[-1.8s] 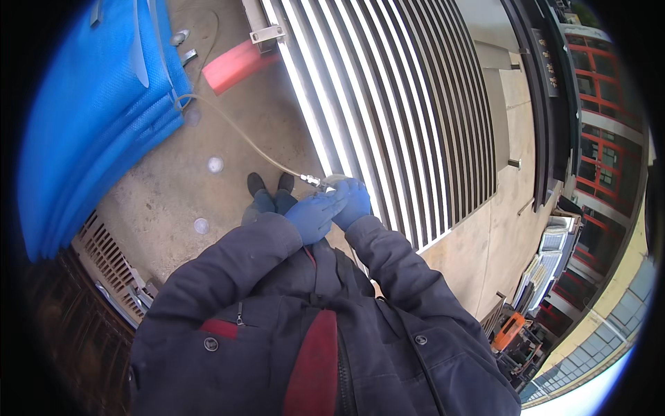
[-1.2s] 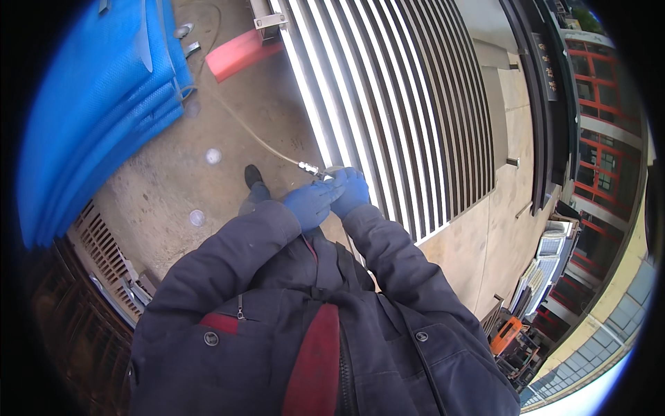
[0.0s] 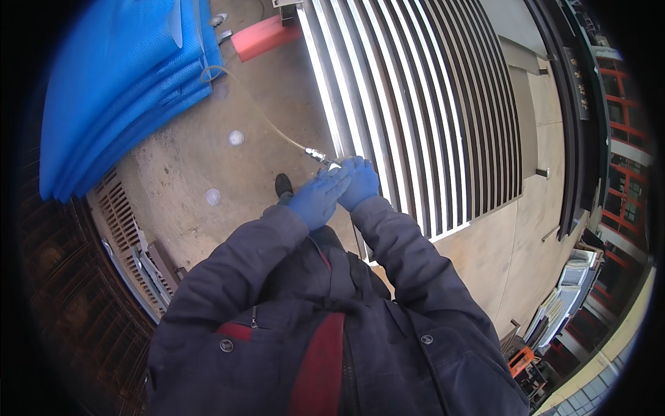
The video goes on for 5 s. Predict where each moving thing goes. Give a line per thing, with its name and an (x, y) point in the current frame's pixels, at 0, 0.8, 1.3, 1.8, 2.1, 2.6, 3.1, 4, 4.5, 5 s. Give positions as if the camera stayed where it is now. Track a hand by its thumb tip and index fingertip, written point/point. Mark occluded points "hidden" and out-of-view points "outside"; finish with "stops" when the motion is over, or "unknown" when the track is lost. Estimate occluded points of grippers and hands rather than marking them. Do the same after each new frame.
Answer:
pneumatic orbital sander: (337, 167) (341, 158) (349, 183) (334, 129) (345, 198) (342, 173) (340, 140) (348, 201) (361, 242) (349, 226)
translucent beige air hose: (265, 119) (268, 111) (279, 143) (262, 86) (271, 158) (271, 136) (269, 86) (283, 155) (300, 194) (285, 193)
left hand: (332, 198)/(348, 176) (338, 191)/(354, 168) (342, 215)/(361, 197) (329, 156)/(345, 138) (339, 231)/(357, 214) (337, 205)/(354, 185) (336, 166)/(351, 143) (341, 235)/(359, 213) (353, 269)/(370, 252) (347, 261)/(360, 239)
right hand: (335, 177)/(341, 166) (338, 170)/(343, 158) (345, 194)/(351, 181) (330, 140)/(339, 131) (341, 208)/(347, 196) (338, 183)/(344, 173) (336, 149)/(345, 140) (344, 210)/(349, 201) (355, 250)/(365, 237) (347, 235)/(353, 226)

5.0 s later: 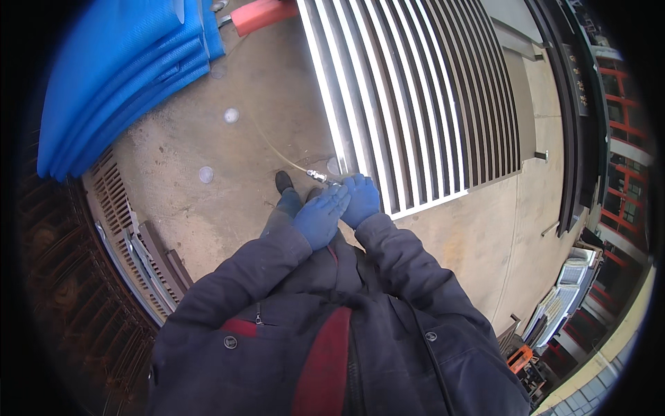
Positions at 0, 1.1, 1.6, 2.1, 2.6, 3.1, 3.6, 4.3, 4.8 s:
pneumatic orbital sander: (339, 184) (347, 191) (344, 194) (348, 209) (353, 208) (350, 193) (342, 191) (355, 226) (354, 226)
translucent beige air hose: (272, 148) (272, 143) (268, 146) (272, 160) (283, 154) (282, 149) (295, 165) (284, 180) (287, 179)
left hand: (335, 219)/(349, 195) (344, 223)/(358, 200) (338, 227)/(354, 205) (341, 242)/(356, 226) (347, 239)/(363, 223) (345, 219)/(361, 202) (342, 219)/(354, 200) (352, 253)/(364, 236) (349, 255)/(364, 237)
right hand: (337, 196)/(343, 187) (343, 200)/(347, 190) (340, 203)/(343, 193) (340, 220)/(346, 209) (347, 222)/(356, 211) (343, 203)/(353, 191) (340, 200)/(348, 192) (349, 235)/(356, 223) (350, 234)/(356, 224)

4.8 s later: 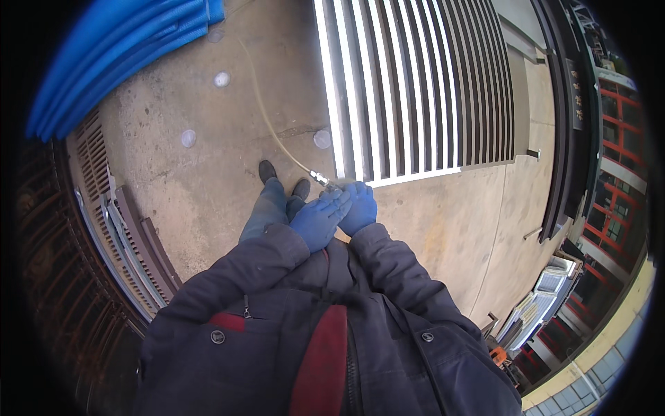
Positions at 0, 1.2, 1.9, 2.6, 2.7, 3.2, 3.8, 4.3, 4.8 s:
pneumatic orbital sander: (339, 189) (333, 187) (358, 171) (312, 83) (310, 76) (248, 4) (245, 4) (248, 3) (254, 9)
translucent beige air hose: (272, 132) (269, 129) (312, 68) (265, 7) (263, 6) outside outside outside outside
left hand: (331, 218)/(349, 199) (322, 217)/(337, 195) (218, 200)/(220, 194) (195, 119)/(196, 112) (195, 115)/(195, 107) outside outside outside outside
right hand: (334, 199)/(341, 189) (321, 195)/(333, 182) (354, 178)/(370, 171) (304, 93)/(320, 87) (303, 83)/(319, 78) (247, 10)/(264, 1) (329, 130)/(317, 137) (352, 113)/(345, 112) (357, 106)/(348, 106)

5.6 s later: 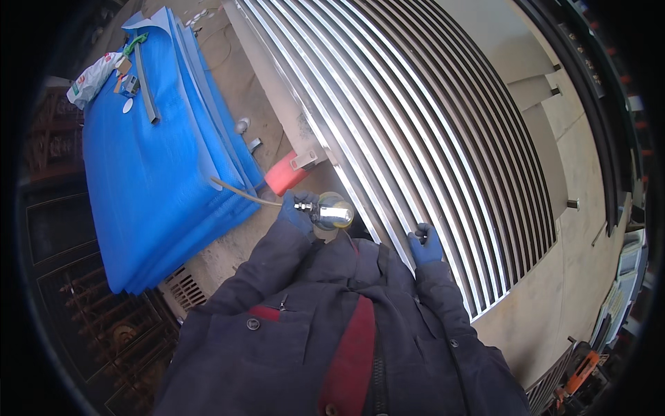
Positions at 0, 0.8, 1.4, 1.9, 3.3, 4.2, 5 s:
pneumatic orbital sander: (332, 213) (340, 191) (342, 184) (341, 163) (351, 165) (350, 154) (346, 160)
translucent beige air hose: (246, 196) (290, 175) (291, 199) (292, 198) (304, 208) (301, 199) (299, 203)
left hand: (287, 190)/(302, 197) (284, 167)/(283, 157) (283, 219)/(280, 211) (288, 216)/(278, 203) (299, 225)/(293, 213) (297, 218)/(289, 205) (293, 224)/(282, 208)
right hand: (404, 241)/(414, 232) (336, 202)/(343, 183) (342, 193)/(346, 175) (347, 171)/(341, 156) (359, 168)/(349, 155) (360, 161)/(352, 146) (356, 167)/(347, 151)

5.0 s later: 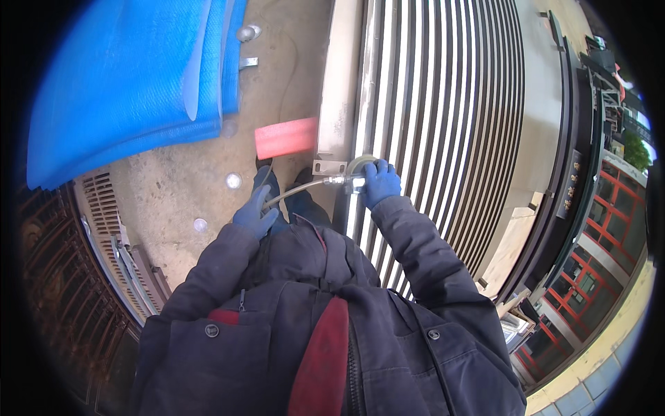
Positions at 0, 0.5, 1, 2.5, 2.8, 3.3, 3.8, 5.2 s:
pneumatic orbital sander: (361, 179) (361, 188) (358, 205) (333, 198) (288, 158) (295, 75) outside outside
translucent beige air hose: (289, 193) (288, 206) (286, 219) (239, 129) (202, 96) (209, 29) hidden hidden
left hand: (274, 216)/(265, 188) (273, 221)/(264, 192) (270, 226)/(265, 199) (211, 125)/(217, 109) (172, 99)/(175, 89) (168, 46)/(173, 39) unknown
right hand: (365, 191)/(367, 172) (366, 197)/(366, 181) (361, 210)/(364, 193) (322, 203)/(340, 193) (276, 162)/(297, 151) (279, 80)/(306, 70) outside outside

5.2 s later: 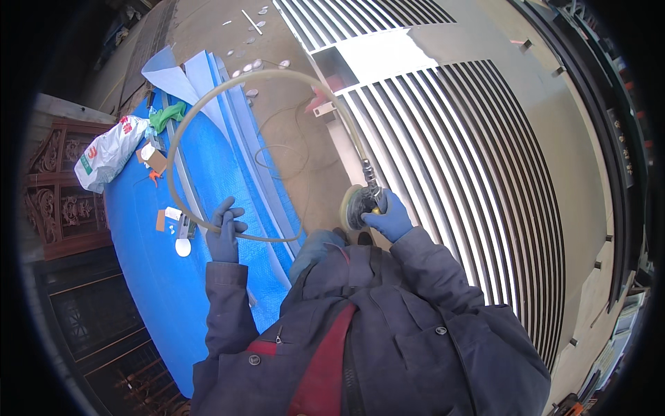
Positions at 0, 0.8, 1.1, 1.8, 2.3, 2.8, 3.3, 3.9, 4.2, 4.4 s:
pneumatic orbital sander: (364, 206) (355, 172) (355, 170) (360, 152) (352, 129) (352, 121) (349, 114) (350, 116) (355, 124) (354, 133)
translucent beige air hose: (218, 90) (287, 153) (325, 159) (295, 151) (294, 151) (298, 155) (299, 152) (301, 159) (302, 166) (302, 169)
left hand: (230, 216)/(232, 203) (323, 169)/(327, 160) (324, 157)/(327, 154) (344, 171)/(357, 154) (348, 156)/(349, 130) (355, 149)/(352, 126) (357, 142)/(352, 121) (360, 150)/(356, 130) (359, 155)/(358, 136) (355, 158)/(357, 143)
right hand: (368, 216)/(375, 197) (356, 184)/(358, 166) (356, 181)/(358, 163) (357, 167)/(364, 156) (356, 140)/(356, 132) (360, 130)/(357, 123) (358, 120)/(353, 115) (358, 122)/(353, 117) (360, 129)/(356, 125) (360, 138)/(356, 133)

